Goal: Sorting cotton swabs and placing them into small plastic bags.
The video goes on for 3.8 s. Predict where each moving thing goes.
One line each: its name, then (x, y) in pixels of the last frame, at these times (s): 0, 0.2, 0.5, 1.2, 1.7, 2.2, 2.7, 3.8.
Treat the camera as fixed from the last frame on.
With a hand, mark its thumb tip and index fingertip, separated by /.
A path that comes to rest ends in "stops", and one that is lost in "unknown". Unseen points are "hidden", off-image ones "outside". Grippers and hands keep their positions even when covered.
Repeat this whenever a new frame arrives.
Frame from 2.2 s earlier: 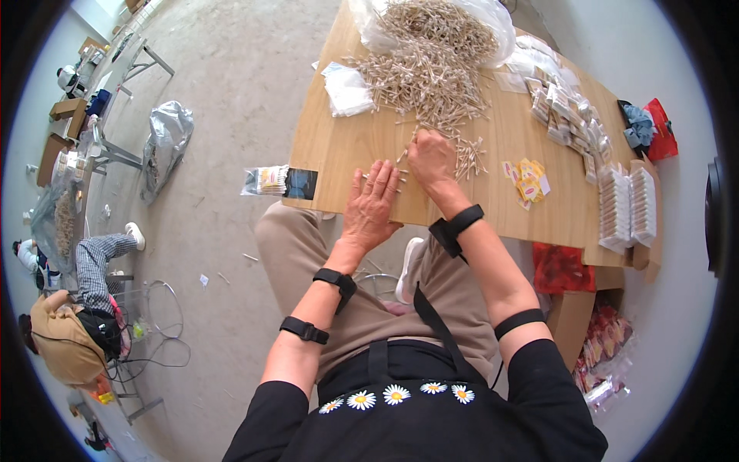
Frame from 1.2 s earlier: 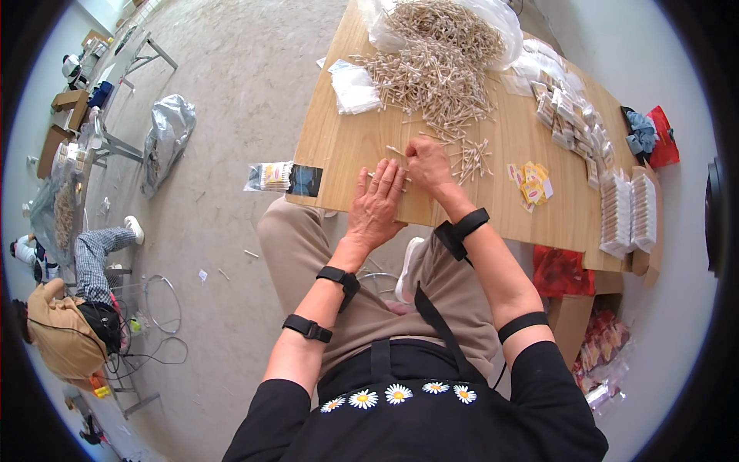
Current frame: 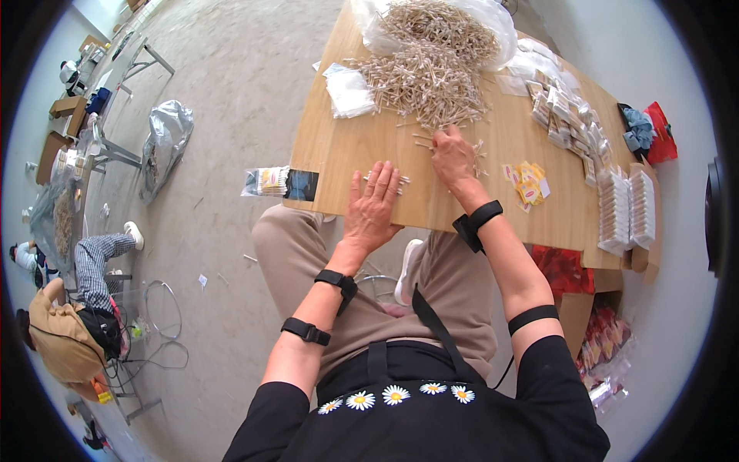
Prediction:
right hand: (439, 145)/(436, 144) (415, 151)/(414, 153) (406, 144)/(409, 144) (411, 166)/(409, 163) (415, 155)/(411, 154) (418, 159)/(418, 157) (428, 141)/(428, 135) (412, 167)/(409, 156)

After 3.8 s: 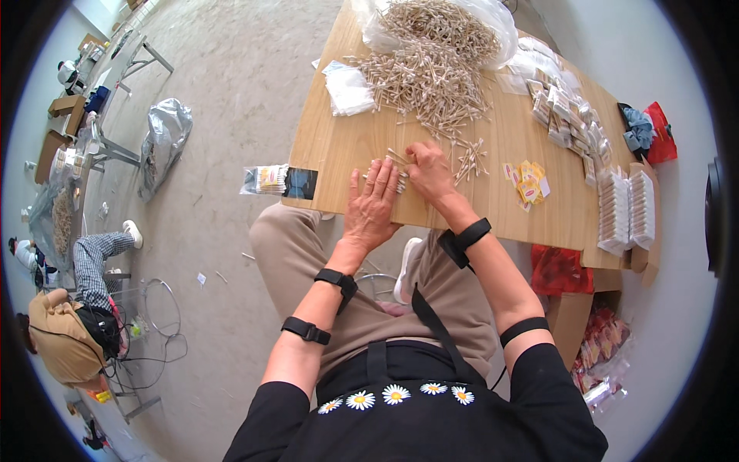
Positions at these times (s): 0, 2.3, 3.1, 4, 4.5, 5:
left hand: (403, 220)/(396, 168) (395, 230)/(392, 168) (391, 234)/(388, 169) (394, 232)/(394, 165) (399, 225)/(395, 166) (390, 210)/(391, 166)
right hand: (413, 165)/(411, 155) (456, 171)/(461, 171) (457, 188)/(463, 175) (413, 161)/(411, 150) (433, 154)/(446, 122) (393, 227)/(395, 168)

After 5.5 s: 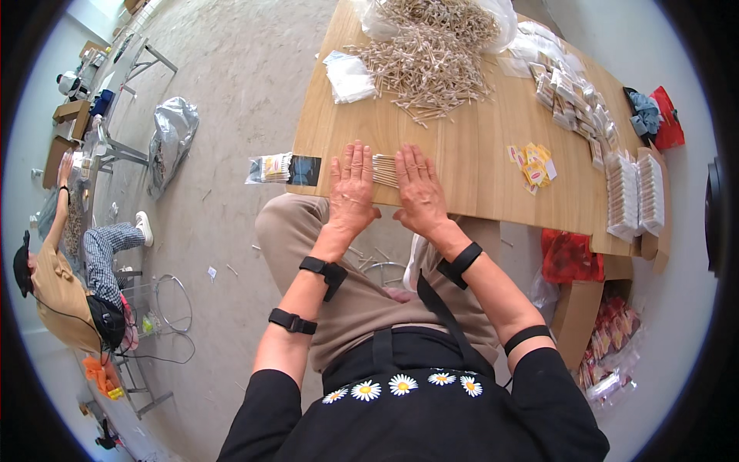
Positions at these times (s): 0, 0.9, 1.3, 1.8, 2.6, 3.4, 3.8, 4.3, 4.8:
row of wooden cotton swabs: (381, 170) (371, 173) (372, 175) (370, 177) (378, 174) (373, 175) (379, 176) (384, 180) (346, 176)
small clear plastic bag with label: (269, 169) (269, 169) (269, 169) (269, 169) (269, 169) (269, 169) (269, 169) (278, 169) (284, 173)
right hand: (398, 211)/(400, 154) (387, 197)/(382, 155) (384, 207)/(384, 161) (371, 207)/(373, 159) (385, 212)/(394, 153) (375, 216)/(377, 162) (379, 217)/(379, 162) (383, 221)/(382, 163) (347, 218)/(345, 161)

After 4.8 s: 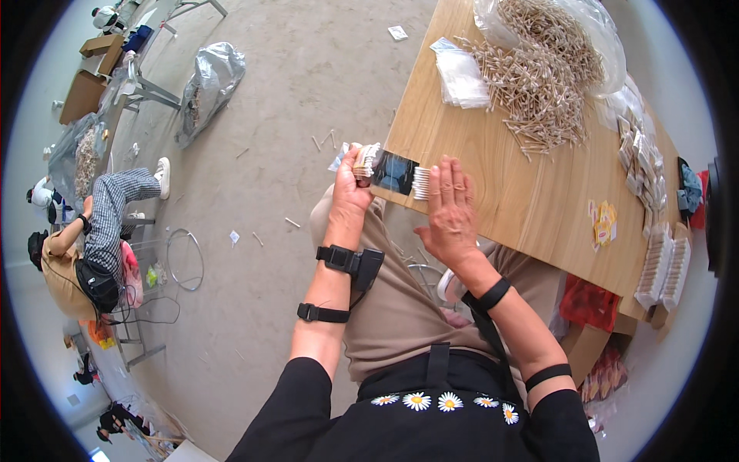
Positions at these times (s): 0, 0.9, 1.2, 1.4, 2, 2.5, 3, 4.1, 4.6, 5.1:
row of wooden cotton swabs: (432, 185) (390, 158) (396, 159) (397, 160) (385, 160) (385, 157) (373, 158) (368, 157) stops
left hand: (352, 145)/(356, 151) (352, 143)/(354, 142) (350, 141)/(354, 139) (353, 140)/(355, 139) (353, 142)/(355, 140) (353, 141)/(358, 139) (322, 134)/(334, 135) (340, 136)/(339, 138) (326, 141)/(331, 144) (355, 167)/(353, 173)
right hand: (420, 228)/(438, 169) (376, 190)/(399, 141) (393, 207)/(431, 145) (385, 204)/(421, 144) (387, 198)/(411, 143) (381, 199)/(406, 146) (380, 204)/(402, 146) (375, 196)/(397, 138) (412, 213)/(444, 159) unknown

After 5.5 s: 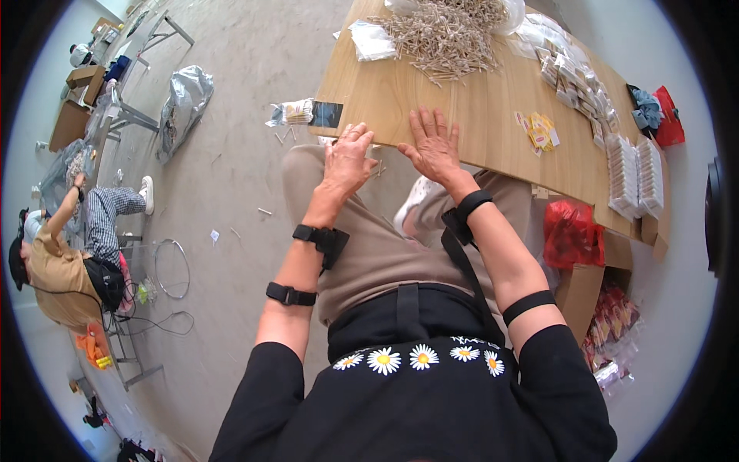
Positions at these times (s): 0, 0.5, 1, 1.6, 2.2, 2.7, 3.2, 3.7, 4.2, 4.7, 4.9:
small bunch of wooden cotton swabs: hidden hidden hidden (406, 114) (398, 125) (398, 123) (398, 122) (398, 128) stops
left hand: (373, 163)/(370, 134) (369, 170)/(367, 137) (366, 183)/(369, 144) (416, 166)/(411, 121) (409, 178)/(403, 125) (408, 177)/(402, 124) (408, 182)/(403, 126) (417, 177)/(413, 113) stops
right hand: (399, 148)/(414, 114) (398, 148)/(412, 115) (403, 120)/(414, 95) (426, 121)/(419, 102) (428, 92)/(430, 89) (421, 112)/(420, 112) (422, 110)/(420, 110) (458, 90)/(461, 86) (445, 98)/(445, 100) (441, 116)/(442, 114) (425, 107)/(425, 106)

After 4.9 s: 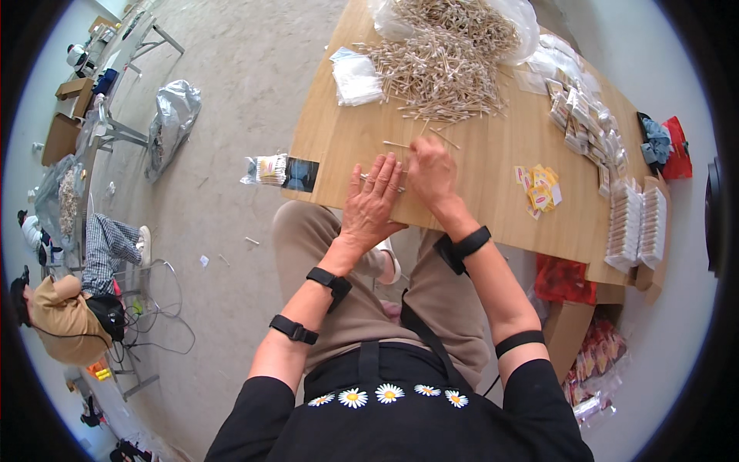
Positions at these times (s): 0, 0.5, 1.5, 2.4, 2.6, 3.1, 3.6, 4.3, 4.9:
right hand: (413, 154)/(413, 153) (406, 170)/(408, 169) (427, 141)/(424, 140) (434, 163)/(433, 160) (439, 152)/(444, 146) (414, 156)/(413, 154) (415, 155)/(414, 152) (432, 130)/(432, 128) (435, 128)/(432, 127)

